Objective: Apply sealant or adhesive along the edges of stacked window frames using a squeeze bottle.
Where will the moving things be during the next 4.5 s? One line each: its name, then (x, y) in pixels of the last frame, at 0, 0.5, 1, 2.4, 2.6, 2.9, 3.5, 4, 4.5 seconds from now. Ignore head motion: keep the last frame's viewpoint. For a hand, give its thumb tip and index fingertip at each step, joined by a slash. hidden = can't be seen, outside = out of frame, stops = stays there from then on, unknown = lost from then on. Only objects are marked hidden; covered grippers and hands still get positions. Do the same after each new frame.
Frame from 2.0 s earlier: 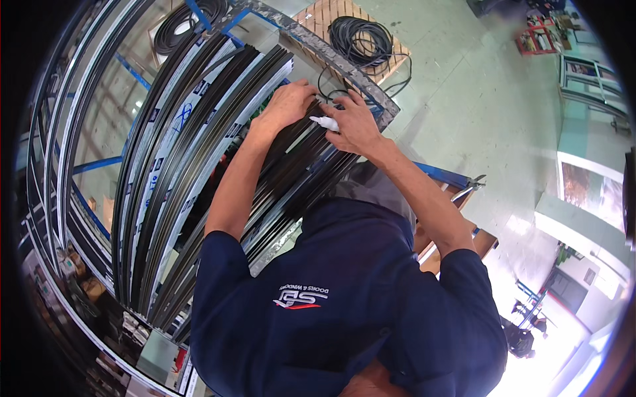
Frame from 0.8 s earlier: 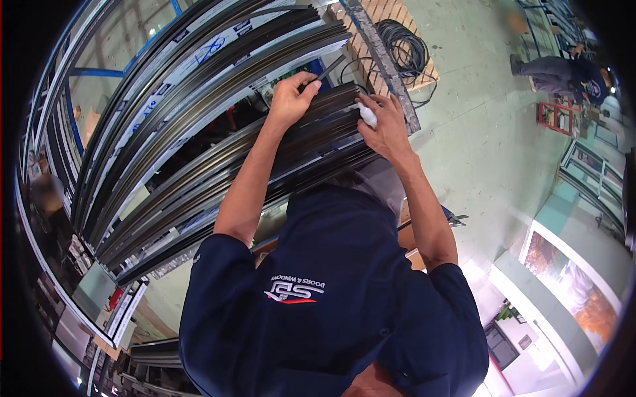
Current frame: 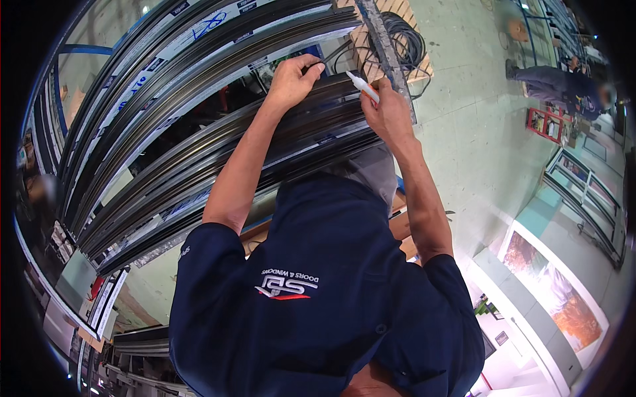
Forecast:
white glue squeeze bottle: (365, 87) (362, 86) (360, 86) (358, 88) (361, 87) (371, 84) (375, 83) (357, 73) (362, 70)
right hand: (364, 94)/(373, 91) (360, 90)/(370, 87) (358, 91)/(368, 89) (357, 94)/(367, 90) (359, 92)/(368, 87) (368, 89)/(378, 87) (371, 88)/(381, 85) (353, 81)/(365, 77) (358, 77)/(370, 72)

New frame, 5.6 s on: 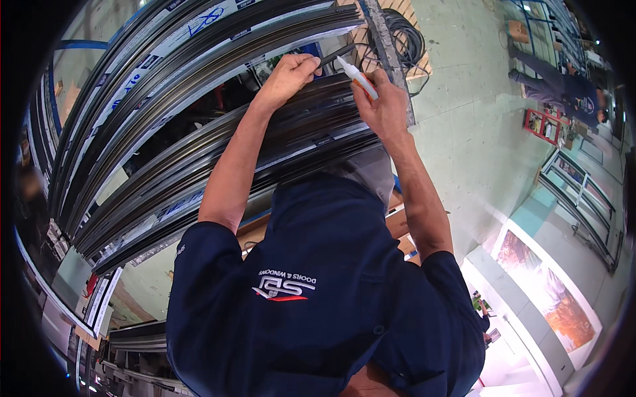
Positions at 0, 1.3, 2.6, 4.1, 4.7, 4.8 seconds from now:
white glue squeeze bottle: (358, 77) (367, 69) (366, 61) (359, 61) (372, 67) (371, 67)
black rubber seal strip: (330, 58) (327, 58) (333, 78) (340, 73) (346, 73) (345, 73)
left hand: (319, 60)/(319, 76) (315, 59)/(315, 74) (326, 84)/(321, 80) (340, 77)/(336, 73) stops
right hand: (354, 86)/(367, 83) (360, 77)/(373, 72) (352, 72)/(360, 73) (347, 72)/(355, 71) (364, 83)/(356, 71) (364, 84)/(356, 72)

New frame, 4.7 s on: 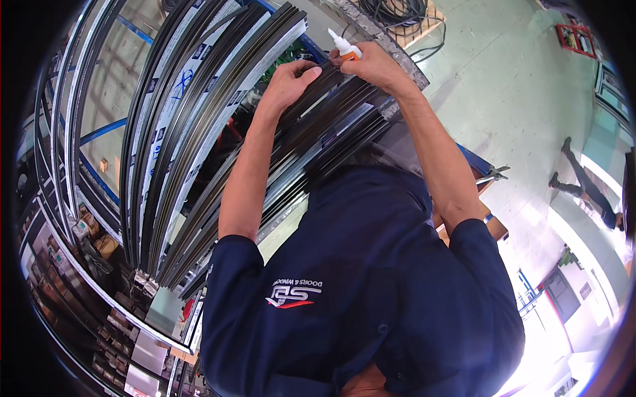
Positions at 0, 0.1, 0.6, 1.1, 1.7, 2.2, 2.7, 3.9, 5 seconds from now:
white glue squeeze bottle: (345, 48) (344, 48) (341, 50) (333, 46) (332, 48) (451, 101) (442, 164) (440, 146) (347, 37)
right hand: (343, 68)/(334, 58) (344, 70)/(335, 60) (341, 68)/(335, 56) (329, 61)/(333, 47) (330, 59)/(334, 48) (430, 98)/(429, 95) (429, 158)/(428, 160) (427, 142)/(429, 142) (329, 59)/(348, 52)

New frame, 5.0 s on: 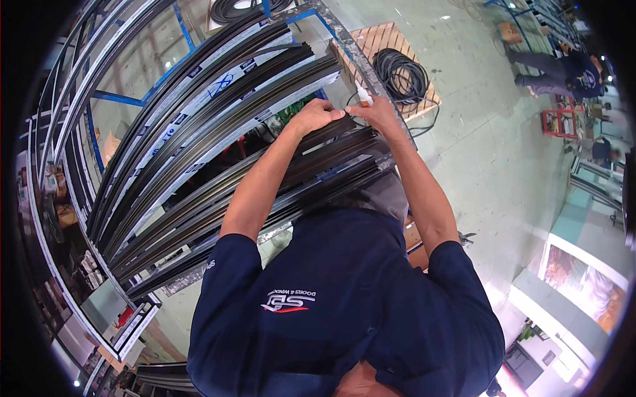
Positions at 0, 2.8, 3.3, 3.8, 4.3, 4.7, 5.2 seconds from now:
white glue squeeze bottle: (365, 96) (363, 103) (344, 81) (340, 83) (350, 78) stops
left hand: (344, 113)/(335, 117) (301, 72)/(301, 68) stops
right hand: (346, 110)/(361, 109) (346, 115)/(361, 113) (342, 89)/(351, 86) (339, 89)/(347, 87) (347, 83)/(357, 82) stops

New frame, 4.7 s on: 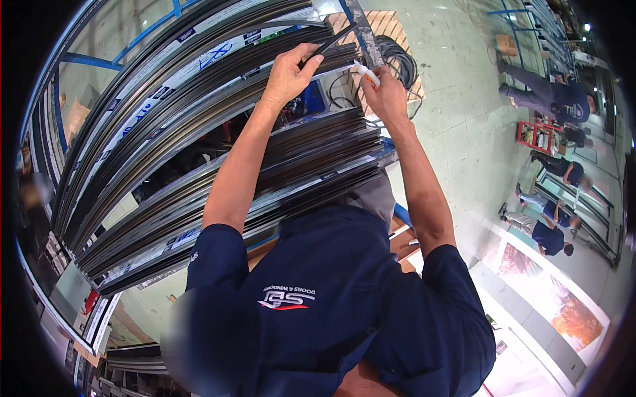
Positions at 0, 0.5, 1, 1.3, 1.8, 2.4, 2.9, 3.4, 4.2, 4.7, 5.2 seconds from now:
white glue squeeze bottle: (368, 72) (368, 72) (368, 74) (363, 74) (370, 72) (375, 71) (373, 67) (363, 62) (365, 58) (372, 55) (371, 58)
black rubber seal strip: (332, 41) (333, 41) (332, 42) (333, 42) (333, 42) (333, 42) (334, 33) (342, 41) stops
left hand: (321, 58)/(318, 49) (322, 59)/(320, 49) (322, 59)/(320, 49) (323, 59)/(320, 49) (323, 59)/(320, 49) (323, 59)/(320, 49) (323, 49)/(328, 41) (333, 49)/(334, 48) (334, 50)/(334, 55) (333, 50)/(333, 56) (336, 54)/(334, 51)
right hand: (366, 78)/(375, 77) (365, 78)/(373, 76) (365, 78)/(374, 76) (358, 78)/(369, 76) (366, 76)/(376, 74) (371, 75)/(381, 74) (365, 73)/(375, 70) (358, 68)/(370, 64) (360, 64)/(372, 62) (369, 62)/(379, 59) (367, 62)/(377, 59)

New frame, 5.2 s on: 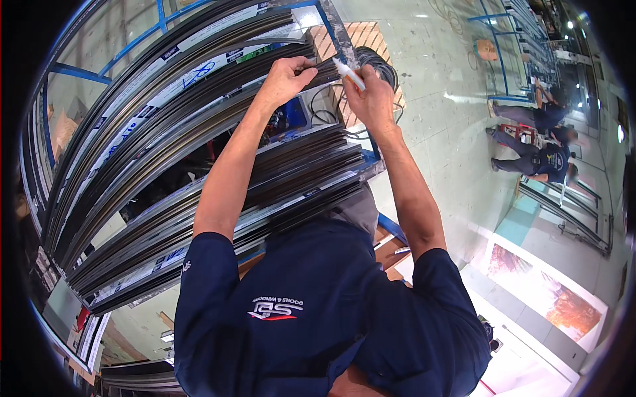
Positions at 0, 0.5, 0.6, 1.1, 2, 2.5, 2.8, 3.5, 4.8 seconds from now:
white glue squeeze bottle: (350, 74) (348, 76) (344, 78) (340, 81) (347, 77) (346, 78) (351, 75) (374, 76) (342, 68)
black rubber seal strip: (325, 62) (322, 63) (321, 63) (319, 63) (321, 63) (321, 63) (321, 63) (321, 72) (306, 75)
left hand: (315, 71)/(313, 68) (314, 70)/(313, 71) (314, 68)/(313, 73) (312, 65)/(311, 77) (312, 65)/(310, 78) (311, 65)/(310, 78) (311, 65)/(309, 79) (318, 86)/(318, 80) (271, 119)/(284, 93)
right hand: (346, 79)/(356, 76) (343, 83)/(355, 80) (339, 86)/(352, 83) (336, 87)/(348, 85) (344, 82)/(356, 81) (342, 85)/(354, 81) (346, 82)/(358, 80) (360, 83)/(363, 81) (327, 74)/(334, 77)

